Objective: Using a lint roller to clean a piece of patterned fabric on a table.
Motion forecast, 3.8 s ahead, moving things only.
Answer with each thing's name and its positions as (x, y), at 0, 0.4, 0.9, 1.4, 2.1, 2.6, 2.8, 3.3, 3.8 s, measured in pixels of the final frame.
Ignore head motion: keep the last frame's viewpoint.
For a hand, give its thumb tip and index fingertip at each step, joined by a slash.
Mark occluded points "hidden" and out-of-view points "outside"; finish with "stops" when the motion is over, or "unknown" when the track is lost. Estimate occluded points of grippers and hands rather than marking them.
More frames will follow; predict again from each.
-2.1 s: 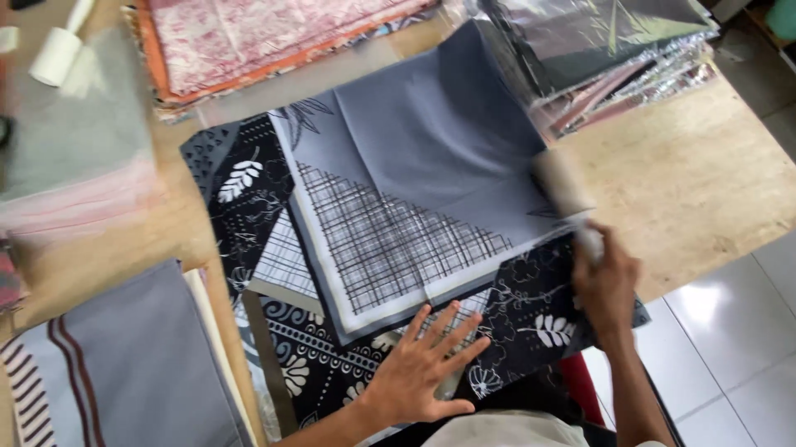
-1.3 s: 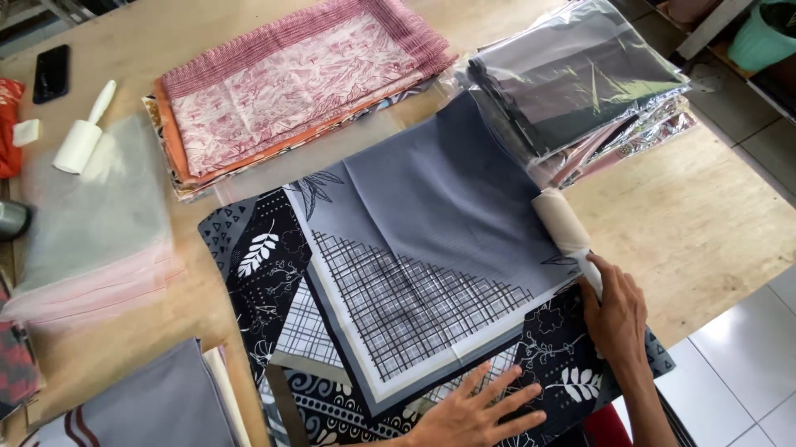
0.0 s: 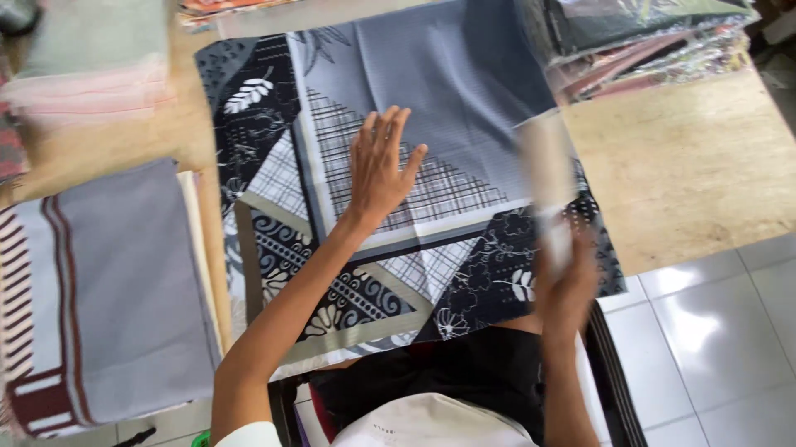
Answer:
lint roller with brown roll and white handle: (549, 178) (556, 199) (477, 249) (686, 252) (667, 240) (668, 245) (598, 229) (527, 252) (541, 286)
left hand: (425, 150)/(410, 112) (426, 156)/(407, 119) (428, 157)/(409, 114) (434, 161)/(438, 120) (532, 110)/(545, 119) (454, 226)/(468, 201) (359, 302)/(361, 267) (365, 314)/(354, 267) (462, 216)/(455, 164)
right hand: (543, 237)/(566, 221) (560, 254)/(571, 241) (497, 306)/(501, 281) (629, 293)/(629, 293) (615, 281)/(620, 286) (631, 296)/(624, 302) (582, 287)/(584, 290) (531, 319)/(534, 309) (545, 347)/(567, 335)

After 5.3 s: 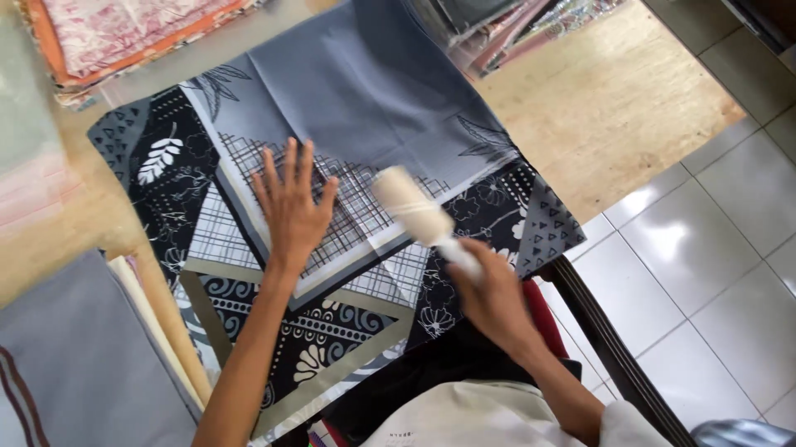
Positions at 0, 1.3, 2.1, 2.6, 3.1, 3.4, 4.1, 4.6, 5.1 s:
lint roller with brown roll and white handle: (420, 215) (453, 168) (427, 184) (412, 197) (505, 134) (401, 227) (486, 178) (538, 187) (424, 286)
left hand: (335, 179)/(310, 143) (341, 183)/(318, 149) (342, 182)/(317, 147) (342, 182)/(317, 147) (341, 181)/(317, 148) (338, 181)/(308, 144) (350, 197)/(319, 159) (356, 200)/(324, 163) (372, 246)/(348, 208)
right hand: (449, 270)/(456, 243) (475, 223)/(485, 207) (457, 233)/(465, 220) (444, 250)/(450, 238) (517, 187)/(532, 179) (435, 280)/(434, 256) (502, 239)/(507, 220) (539, 247)/(550, 225) (460, 340)/(456, 315)

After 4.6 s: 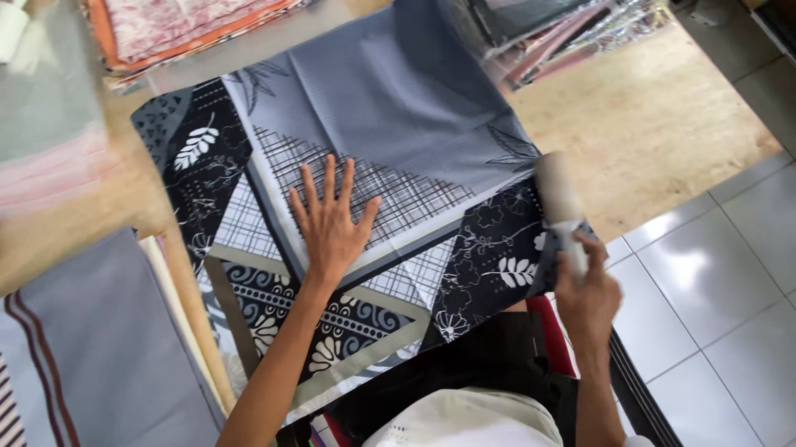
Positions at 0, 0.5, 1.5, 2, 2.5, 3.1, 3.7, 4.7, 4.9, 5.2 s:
lint roller with brown roll and white handle: (561, 200) (439, 290) (608, 224) (388, 195) (272, 242) (324, 351) (319, 394) (414, 303) (500, 252) (416, 311)
left hand: (379, 199)/(350, 161) (392, 246)/(372, 206) (400, 284)/(371, 240) unknown
right hand: (558, 259)/(570, 239) (471, 346)/(469, 321) (607, 281)/(622, 267) (430, 237)/(429, 214) (322, 244)/(311, 233) (369, 324)/(348, 318) (358, 373)/(346, 358) (439, 348)/(438, 328) (516, 294)/(518, 279) (437, 355)/(430, 349)

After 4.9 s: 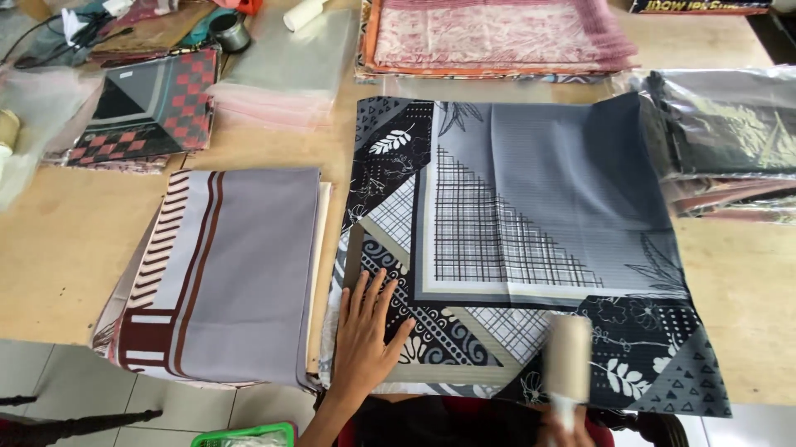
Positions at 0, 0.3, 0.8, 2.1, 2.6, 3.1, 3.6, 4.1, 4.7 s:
lint roller with brown roll and white handle: (567, 369) (466, 373) (657, 385) (744, 417) (528, 261) (594, 256) (661, 261) (634, 253) (618, 251)
left hand: (413, 320)/(398, 279) (419, 319)/(401, 278) (418, 323)/(402, 281) (420, 324)/(403, 279) (497, 229)/(506, 198) (497, 235)/(500, 199) stops
right hand: (566, 422)/(575, 407) (467, 428)/(461, 419) (628, 433)/(628, 422) outside (536, 312)/(554, 298) (597, 302)/(608, 308) (648, 300)/(659, 308) (632, 292)/(646, 300) (622, 292)/(634, 299)

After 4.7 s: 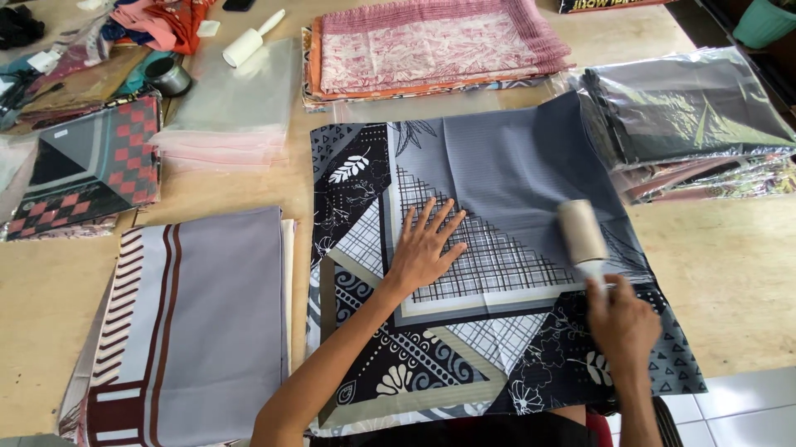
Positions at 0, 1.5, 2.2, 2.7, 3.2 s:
lint roller with brown roll and white handle: (583, 242) (626, 237) (423, 270) (407, 403) (399, 434)
left hand: (467, 245)/(463, 210) (467, 244)/(464, 209) (393, 202)/(397, 190) (373, 191)/(384, 184) (378, 192)/(388, 189)
right hand: (593, 281)/(605, 285) (622, 271)/(638, 276) (462, 287)/(451, 273) (450, 382)/(440, 375) (441, 432)/(428, 416)

